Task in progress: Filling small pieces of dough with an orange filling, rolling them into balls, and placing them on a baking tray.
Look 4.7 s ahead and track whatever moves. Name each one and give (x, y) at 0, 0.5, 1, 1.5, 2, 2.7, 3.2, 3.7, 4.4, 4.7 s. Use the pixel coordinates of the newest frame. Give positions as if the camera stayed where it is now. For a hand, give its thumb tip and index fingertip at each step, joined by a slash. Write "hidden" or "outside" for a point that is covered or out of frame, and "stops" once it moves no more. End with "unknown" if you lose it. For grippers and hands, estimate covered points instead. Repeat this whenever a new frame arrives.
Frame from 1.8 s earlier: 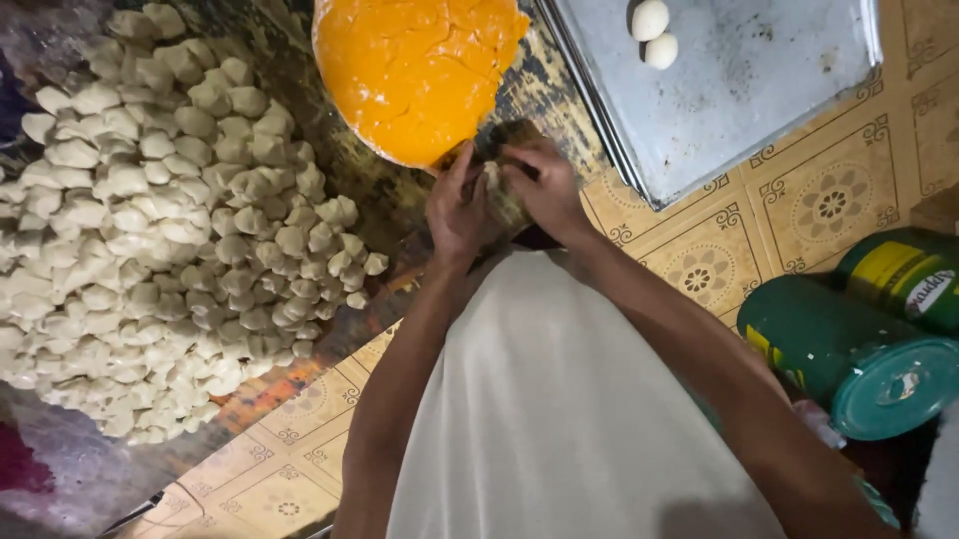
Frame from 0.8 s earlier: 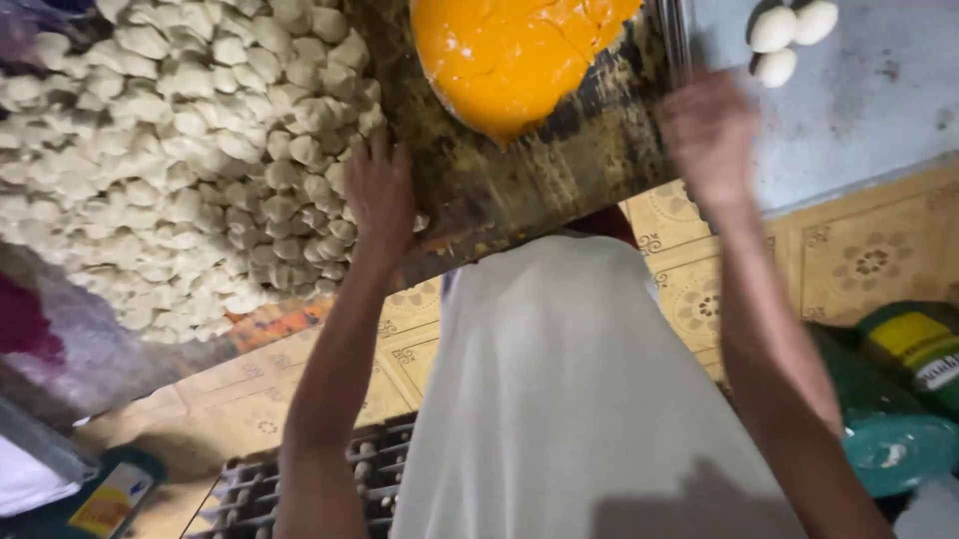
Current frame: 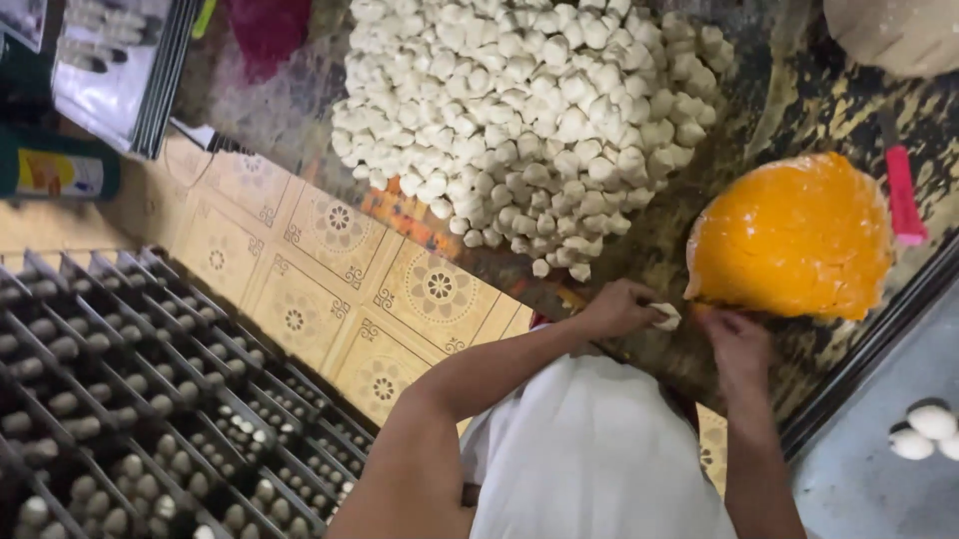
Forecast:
small white dough ball: (665, 316) (692, 307) (691, 311) (702, 326) (698, 348) (729, 361) (941, 422) (932, 456) stops
small white dough ball: hidden hidden hidden hidden hidden hidden hidden (626, 203) (676, 290) (697, 300)
left hand: (666, 318)/(664, 311) (684, 313)/(687, 302) (679, 322)/(700, 321) (702, 334)/(713, 332) (715, 349)/(730, 340) (728, 348)/(736, 324) (740, 345)/(745, 341) (624, 226)/(627, 222) (682, 305)/(675, 297) (692, 301)/(688, 294)
right hand: (704, 312)/(712, 313) (702, 334)/(708, 323) (682, 317)/(700, 303) (710, 333)/(715, 324) (712, 342)/(713, 338) (756, 372)/(768, 357) (945, 427)/(944, 432) (723, 335)/(732, 332) (700, 298)/(693, 296) (717, 327)/(722, 308)

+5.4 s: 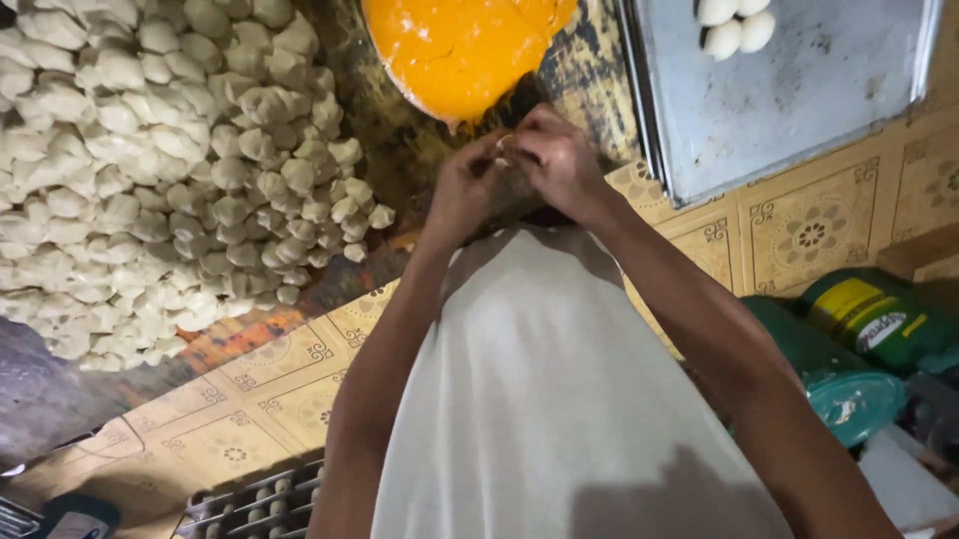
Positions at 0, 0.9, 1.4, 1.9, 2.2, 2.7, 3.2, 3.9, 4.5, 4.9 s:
small white dough ball: (503, 150) (519, 141) (624, 110) (686, 58) (724, 27) outside stops
small white dough ball: hidden hidden hidden hidden (408, 192) (437, 194) (469, 132) (493, 151) (523, 156) (515, 142)
left hand: (506, 160)/(506, 132) (521, 154)/(512, 111) (572, 128)/(564, 102) (422, 222)/(424, 201) (396, 202)/(401, 191) (444, 196)/(441, 182) (466, 134)/(463, 128) (495, 155)/(492, 134) (533, 168)/(532, 134) (515, 146)/(503, 107)
right hand: (503, 156)/(501, 148) (525, 141)/(525, 132) (640, 95)/(636, 85) unknown

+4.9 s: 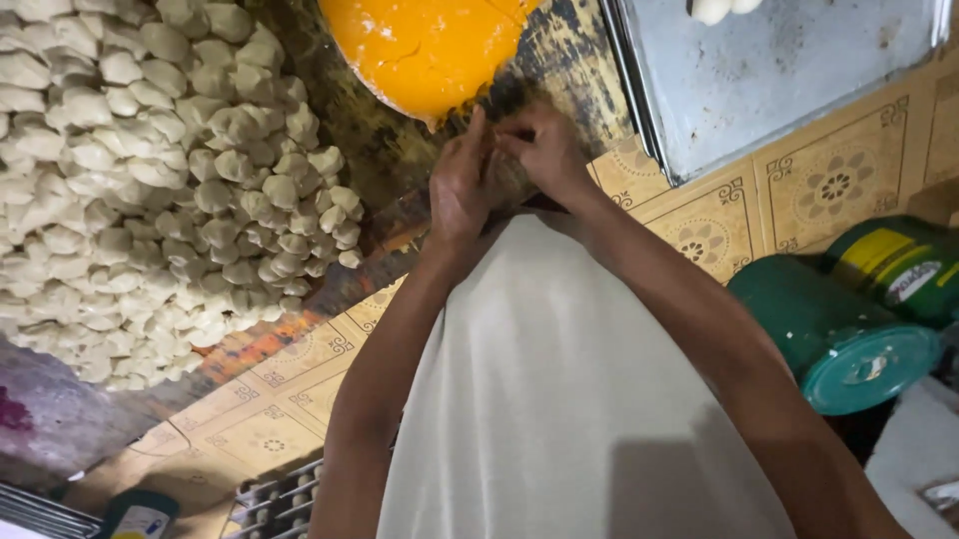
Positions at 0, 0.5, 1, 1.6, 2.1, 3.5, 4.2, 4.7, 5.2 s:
small white dough ball: (493, 142) (620, 92) outside outside stops
small white dough ball: hidden hidden hidden (395, 163) (444, 170) (506, 147) (497, 133) outside outside
left hand: (493, 147)/(475, 109) (555, 114)/(552, 93) (436, 137)/(437, 118) (395, 170)/(380, 158) (445, 173)/(437, 162) (503, 146)/(505, 130) (488, 135)/(481, 97) (587, 92)/(583, 53) (299, 119)/(298, 110)
right hand: (496, 138)/(495, 126) (620, 93)/(619, 83) outside (457, 115)/(453, 98) (458, 126)/(462, 127) (507, 138)/(505, 136) (511, 129)/(513, 103) outside outside

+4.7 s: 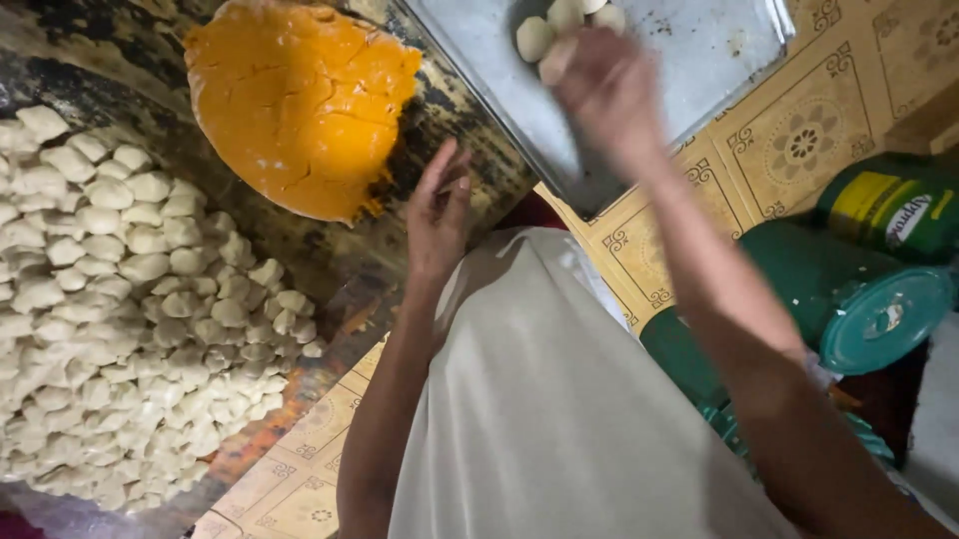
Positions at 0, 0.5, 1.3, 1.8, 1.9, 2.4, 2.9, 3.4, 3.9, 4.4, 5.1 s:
small white dough ball: (556, 64) outside stops
small white dough ball: hidden hidden (391, 288) (361, 258) (367, 264) (367, 281) (417, 241) (420, 232) (424, 220) outside (645, 4)
left hand: (463, 182)/(452, 149) (222, 259)/(218, 254) (390, 288)/(386, 284) (356, 263)/(366, 244) (364, 271)/(371, 248) (363, 275)/(377, 257) (413, 247)/(413, 234) (415, 278)/(376, 240) (418, 220)/(408, 207) (440, 191)/(440, 169) (223, 252)/(194, 244)
right hand: (550, 66)/(545, 59) (575, 36)/(580, 32) (359, 210)/(362, 200) (397, 271)/(373, 263) (386, 264)/(374, 238) (382, 284)/(358, 263) (425, 230)/(414, 219) (410, 257)/(408, 246) (425, 233)/(415, 202) outside (389, 194)/(378, 179)

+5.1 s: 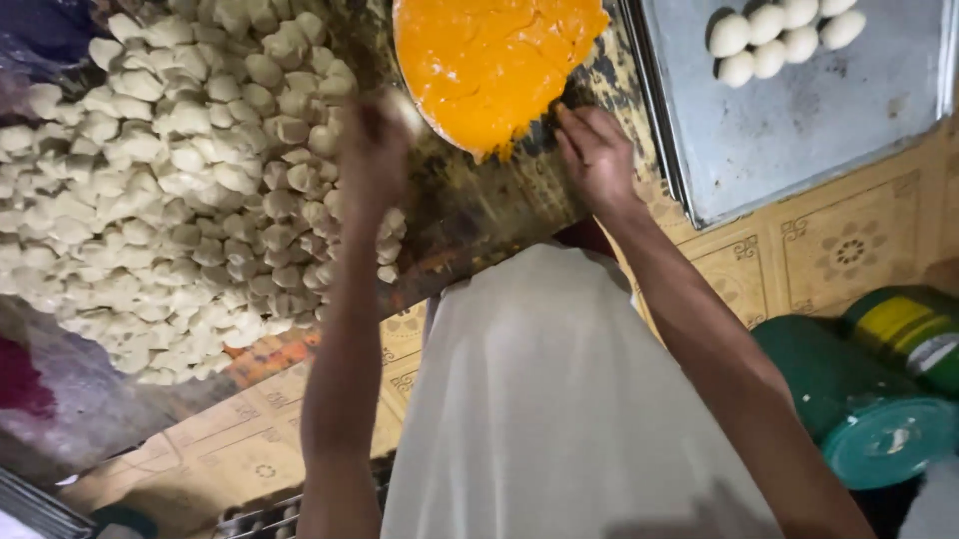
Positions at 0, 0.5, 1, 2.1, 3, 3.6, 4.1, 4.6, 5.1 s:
small white dough ball: (399, 111) (501, 222) (484, 205) (533, 204) (551, 186) outside (868, 5) stops
small white dough ball: hidden hidden hidden hidden hidden hidden (308, 32) (510, 230) (526, 155)
left hand: (414, 123)/(393, 106) (510, 227)/(511, 214) (495, 199)/(505, 196) (534, 212)/(539, 203) (534, 185)/(523, 155) (557, 133)/(556, 114) (312, 53)/(301, 47) (515, 234)/(512, 229) (529, 158)/(526, 153)
right hand: (561, 129)/(560, 111) (527, 137)/(532, 132) (536, 208)/(512, 197) (545, 193)/(542, 181) (564, 184)/(566, 157) outside/(896, 13) (632, 131)/(626, 123) (540, 101)/(544, 102) (555, 192)/(540, 171)

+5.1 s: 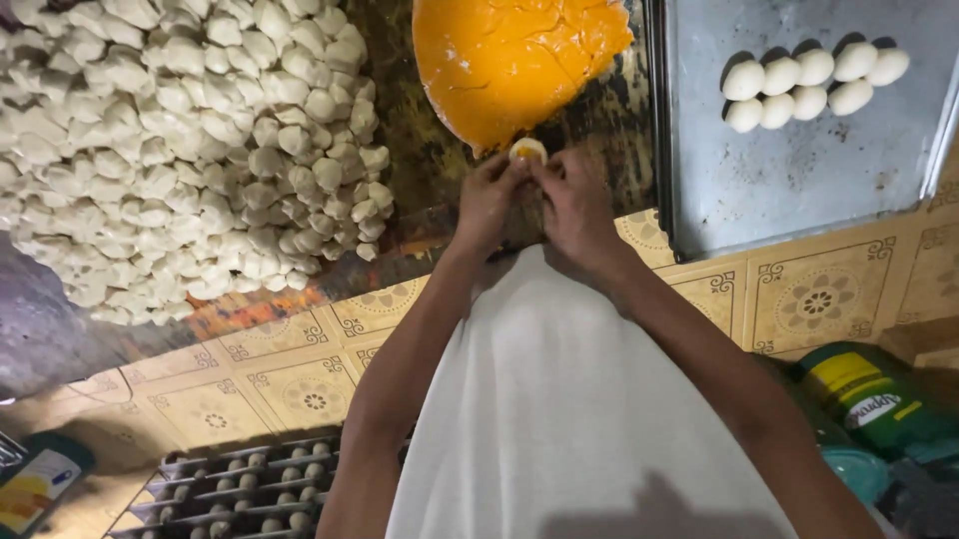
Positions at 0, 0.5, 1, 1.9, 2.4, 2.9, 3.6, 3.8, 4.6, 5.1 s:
small white dough ball: (527, 153) (512, 179) (524, 178) (541, 172) (854, 105) hidden hidden hidden hidden hidden
left hand: (529, 156)/(528, 150) (522, 192)/(522, 163) (525, 184)/(536, 161) (531, 176)/(530, 140) (630, 158)/(623, 136) (542, 188)/(547, 181) (487, 213)/(485, 200) (476, 142)/(484, 133) (333, 189)/(309, 152) (270, 167)/(246, 132)
right hand: (550, 195)/(538, 171) (518, 191)/(522, 175) (532, 177)/(526, 164) (552, 170)/(553, 153) (846, 115)/(842, 104) outside/(931, 124) (550, 206)/(549, 188) (560, 191)/(559, 172) (487, 198)/(513, 145) (441, 188)/(459, 144)

